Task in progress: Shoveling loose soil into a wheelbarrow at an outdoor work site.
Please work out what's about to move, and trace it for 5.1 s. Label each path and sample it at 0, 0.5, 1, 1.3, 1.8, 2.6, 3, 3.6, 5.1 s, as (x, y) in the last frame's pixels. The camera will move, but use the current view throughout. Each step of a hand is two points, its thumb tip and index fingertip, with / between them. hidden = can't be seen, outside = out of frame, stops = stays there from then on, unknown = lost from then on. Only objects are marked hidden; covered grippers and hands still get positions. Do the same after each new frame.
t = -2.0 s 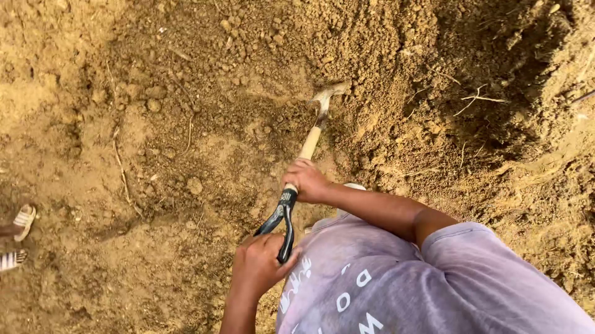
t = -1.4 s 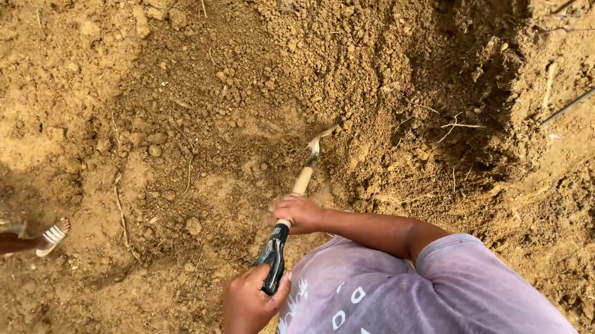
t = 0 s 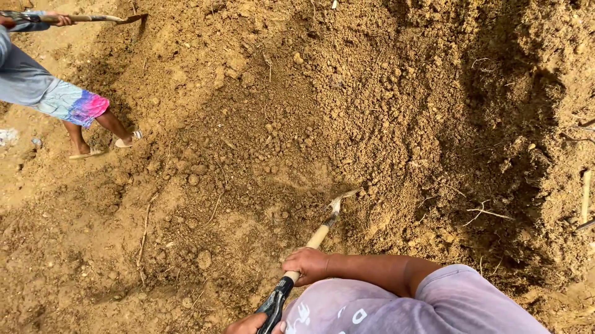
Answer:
wooden shovel with black D-grip: (311, 246) (310, 244) (305, 249) (298, 255) (291, 273) (284, 241) (261, 224) (220, 243) (242, 216)
left hand: (284, 323)/(275, 320) (283, 324)/(277, 324) outside (279, 331)/outside (277, 326)/outside (239, 284)/(231, 302) (201, 249)/(193, 266) (144, 312)/(149, 320) unknown
right hand: (293, 284)/(289, 275) (297, 286)/(289, 279) (301, 293)/(293, 286) (303, 292)/(292, 288) (305, 286)/(290, 271) (319, 210)/(316, 226) (307, 201)/(301, 219) (245, 223)/(250, 229) (247, 180)/(247, 193)

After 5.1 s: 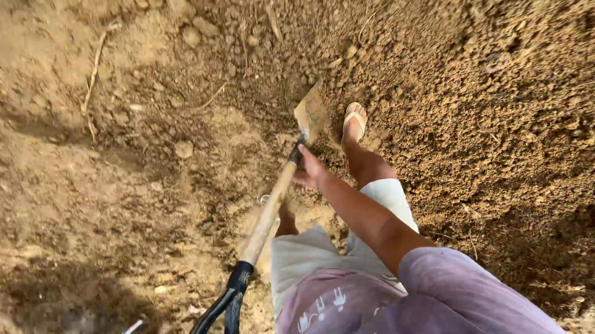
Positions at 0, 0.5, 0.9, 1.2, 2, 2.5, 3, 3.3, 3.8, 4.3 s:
wooden shovel with black D-grip: (277, 195) (287, 218) (277, 218) (302, 154) (312, 154) (303, 212) (211, 319) outside (260, 231) (290, 201)
right hand: (299, 145)/(291, 161) (286, 172)/(287, 176) (274, 193)/(277, 195) (304, 122)/(311, 123) (325, 104)/(326, 107) (295, 147)/(299, 151) outside outside (240, 212)/(247, 216) (275, 190)/(279, 191)

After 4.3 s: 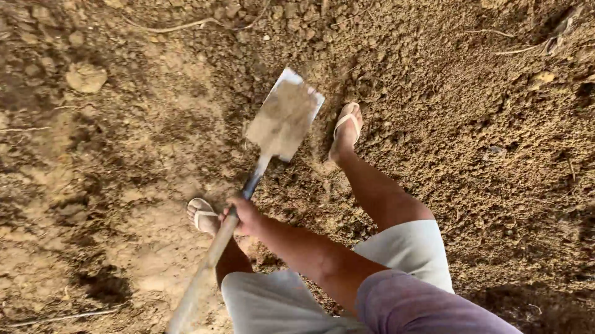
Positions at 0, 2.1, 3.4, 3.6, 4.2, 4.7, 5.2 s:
wooden shovel with black D-grip: (234, 213) outside (262, 204) (368, 79) (342, 131) (267, 248) outside
left hand: (176, 301)/(185, 311) outside unknown
right hand: (229, 196)/(233, 199) outside (262, 181)/(259, 183) (381, 40)/(379, 49) (355, 93)/(353, 100) (271, 203)/(273, 212) outside

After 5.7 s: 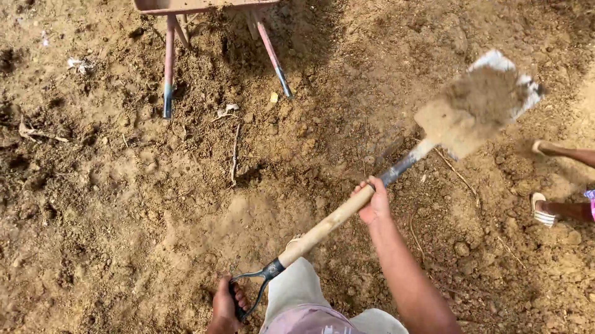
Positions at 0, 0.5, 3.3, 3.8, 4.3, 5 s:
wooden shovel with black D-grip: (363, 197) outside outside outside outside outside
left hand: (228, 274)/(232, 289) (340, 234)/(329, 245) unknown
right hand: (368, 177)/(368, 181) outside outside outside outside outside

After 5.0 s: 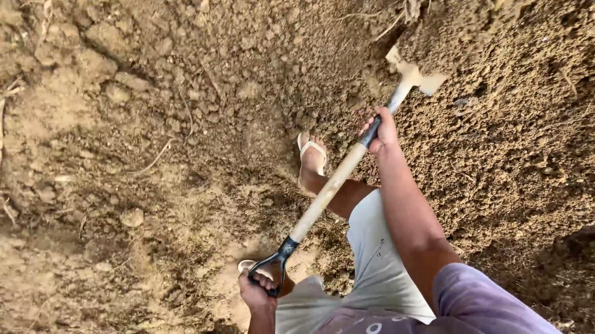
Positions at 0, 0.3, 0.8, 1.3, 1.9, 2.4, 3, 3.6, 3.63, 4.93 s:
wooden shovel with black D-grip: (351, 161) (353, 199) (312, 325) outside outside outside outside outside outside (258, 298)
left hand: (242, 272)/(253, 281) (228, 304)/(239, 314) outside outside outside outside outside outside outside unknown
right hand: (372, 109)/(373, 115) (381, 148)/(382, 157) (356, 208)/(355, 220) (196, 326)/(206, 333) outside outside outside (317, 317)/(312, 331) (325, 314)/(319, 328) (257, 255)/(260, 267)

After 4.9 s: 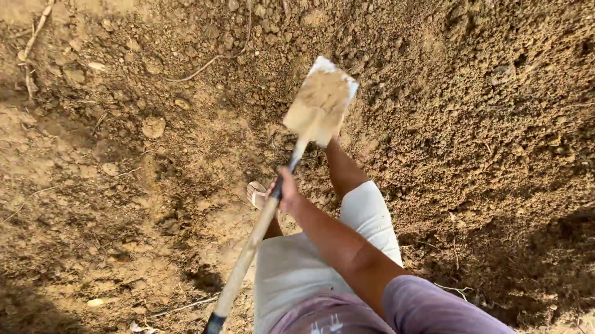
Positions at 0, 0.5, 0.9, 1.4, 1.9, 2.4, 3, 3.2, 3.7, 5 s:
wooden shovel with black D-grip: (270, 209) (273, 121) (272, 113) (314, 94) (311, 80) (312, 8) (287, 97) (276, 137) (244, 262) outside
right hand: (278, 167)/(278, 180) (274, 83)/(277, 93) (271, 81)/(274, 90) (314, 60)/(311, 67) (307, 51)/(308, 57) outside (292, 52)/(295, 62) (282, 91)/(283, 100) (222, 216)/(230, 222) (107, 317)/(117, 315)

